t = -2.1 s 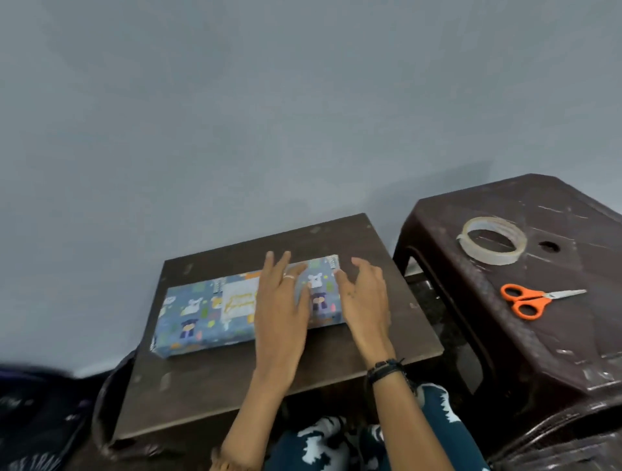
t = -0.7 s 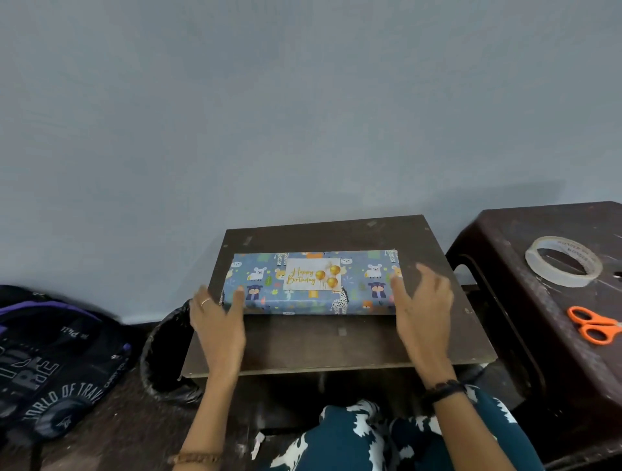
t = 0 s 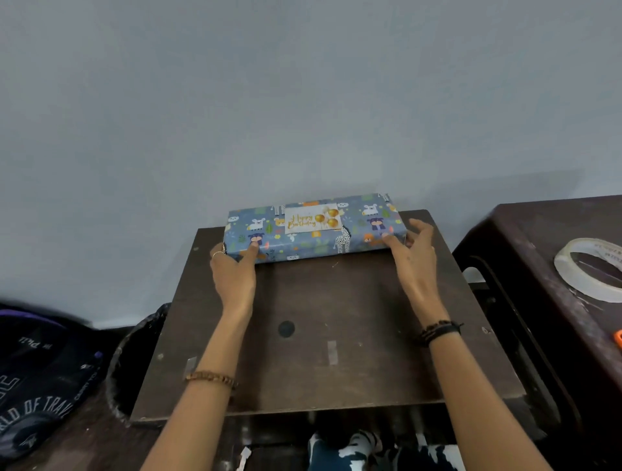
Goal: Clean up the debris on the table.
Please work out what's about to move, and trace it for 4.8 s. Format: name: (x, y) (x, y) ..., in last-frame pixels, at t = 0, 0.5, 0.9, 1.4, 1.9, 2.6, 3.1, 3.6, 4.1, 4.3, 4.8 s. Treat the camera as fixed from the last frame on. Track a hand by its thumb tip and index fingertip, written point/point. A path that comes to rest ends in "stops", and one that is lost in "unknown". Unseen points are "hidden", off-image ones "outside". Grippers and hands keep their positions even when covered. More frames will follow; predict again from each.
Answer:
clear tape scrap: (332, 353) (332, 353) (332, 353) (332, 353) (332, 353) (332, 348) (325, 336) (428, 326) (427, 318) stops
left hand: (256, 239)/(235, 242) (336, 353)/(322, 316) (336, 349)/(321, 313) (321, 338)/(321, 314) (332, 353)/(329, 358) (330, 351)/(328, 352) (315, 328)/(322, 333) (418, 315)/(429, 314) stops
right hand: (383, 232)/(408, 218) (358, 305)/(362, 280) (376, 338)/(368, 325) (368, 335)/(359, 326) (367, 332)/(356, 325) (369, 329)/(357, 323) (375, 328)/(360, 321) (487, 339)/(462, 315) (479, 340)/(449, 327) (468, 337)/(451, 335) (474, 340)/(452, 332)

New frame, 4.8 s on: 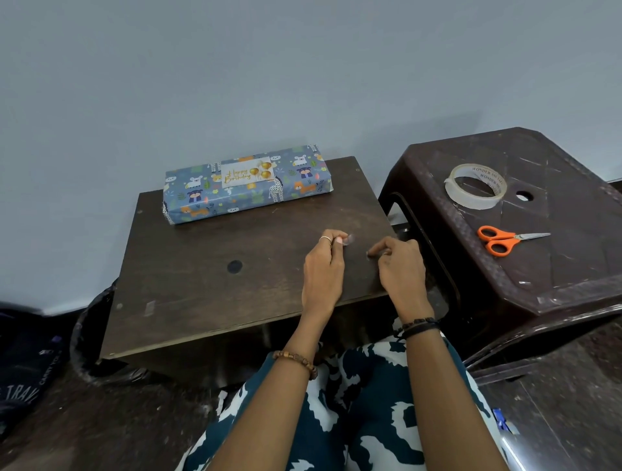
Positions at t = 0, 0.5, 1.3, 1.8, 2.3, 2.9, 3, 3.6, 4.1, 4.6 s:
right hand: (386, 252)/(371, 249) (377, 245)/(377, 247) (363, 254)/(365, 244) (382, 240)/(386, 242) (373, 248)/(378, 241) (381, 245)/(384, 237) (381, 247)/(384, 239) (373, 251)/(379, 242) stops

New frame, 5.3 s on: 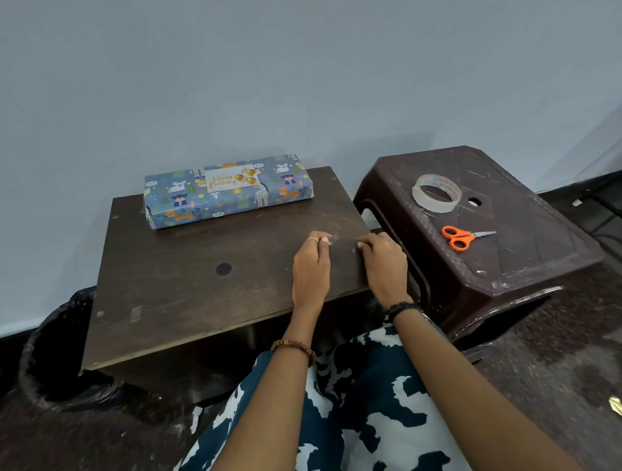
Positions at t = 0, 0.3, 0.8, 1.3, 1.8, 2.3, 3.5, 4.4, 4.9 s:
clear tape scrap: (333, 238) (350, 241) (348, 237) (335, 222) (339, 225) (339, 237) hidden hidden hidden
clear tape scrap: (360, 245) (374, 231) (380, 231) (373, 239) (359, 242) (347, 237) hidden hidden hidden
left hand: (322, 236)/(333, 240) (340, 242)/(345, 240) (343, 239)/(347, 241) (330, 224)/(355, 253) (330, 228)/(349, 240) (336, 237)/(342, 239) (333, 238)/(335, 226) (309, 237)/(312, 231) (206, 282)/(211, 278)
right hand: (364, 240)/(361, 242) (378, 230)/(371, 229) (386, 232)/(380, 229) (379, 240)/(372, 235) (360, 239)/(355, 245) (346, 238)/(342, 237) (335, 234)/(351, 224) (307, 236)/(300, 227) (203, 277)/(200, 280)

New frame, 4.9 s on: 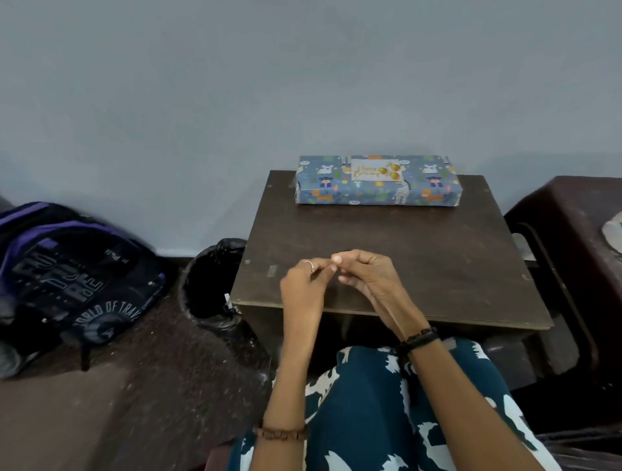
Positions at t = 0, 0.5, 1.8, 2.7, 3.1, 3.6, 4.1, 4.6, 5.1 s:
blue wrapped gift box with birthday card: (377, 181) (377, 181) (377, 181) (377, 181) (377, 181) (377, 181) (375, 181) (375, 237) (378, 238)
clear tape scrap: (272, 271) hidden hidden hidden (301, 270) hidden hidden hidden hidden
left hand: (334, 263)/(338, 260) (271, 278)/(267, 256) (270, 277)/(271, 273) (259, 270)/(267, 274) (301, 271)/(311, 270) (313, 208)/(309, 195) (314, 180)/(298, 179) (301, 237)/(283, 229) (374, 204)/(377, 194)
right hand: (333, 257)/(332, 259) (296, 263)/(299, 266) (300, 265)/(303, 266) (302, 262)/(303, 261) (303, 269)/(302, 263) (398, 209)/(402, 200) (428, 201)/(447, 192) (431, 264)/(475, 253) (426, 200)/(468, 175)

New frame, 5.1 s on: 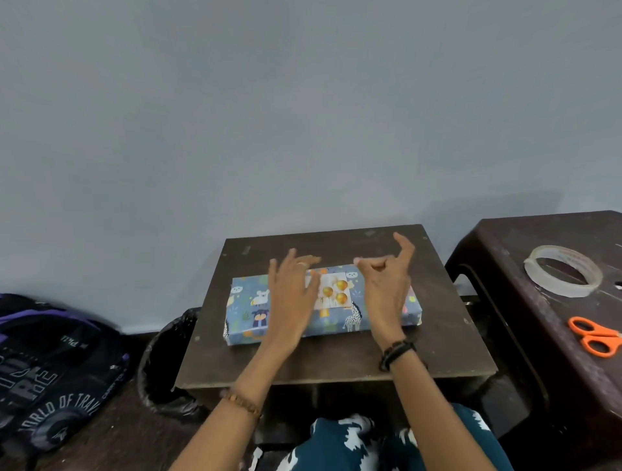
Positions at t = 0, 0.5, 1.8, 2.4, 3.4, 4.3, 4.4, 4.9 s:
left hand: (315, 267)/(318, 257) (362, 233)/(360, 229) (367, 221)/(365, 225) (371, 227)/(376, 230) (238, 248)/(245, 242) (231, 251)/(246, 249) stops
right hand: (360, 259)/(394, 233) (370, 244)/(392, 224) (379, 237)/(389, 225) (373, 229)/(382, 214) (278, 257)/(277, 260) stops

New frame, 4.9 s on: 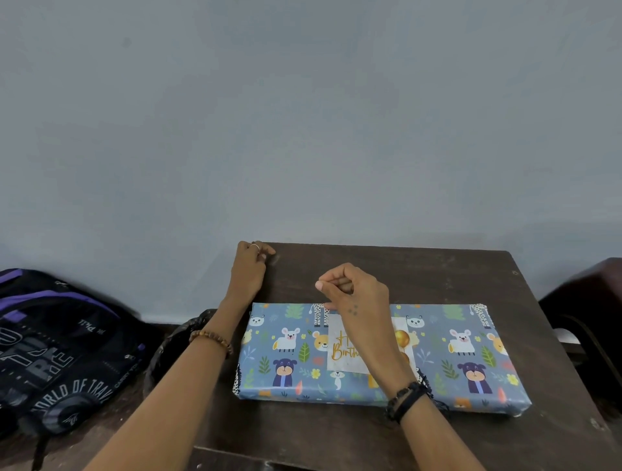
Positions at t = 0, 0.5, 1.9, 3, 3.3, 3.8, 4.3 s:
clear tape scrap: hidden hidden (271, 245) (366, 273) (362, 276) hidden hidden
left hand: (256, 254)/(270, 255) (257, 253)/(272, 257) (272, 246)/(264, 251) (361, 271)/(372, 277) (356, 271)/(371, 273) (361, 274)/(361, 265) (357, 275)/(369, 270)
right hand: (319, 280)/(318, 284) (321, 279)/(319, 281) (323, 276)/(321, 277) (363, 273)/(364, 264) (364, 271)/(374, 255) (367, 274)/(371, 240) (365, 274)/(389, 254)

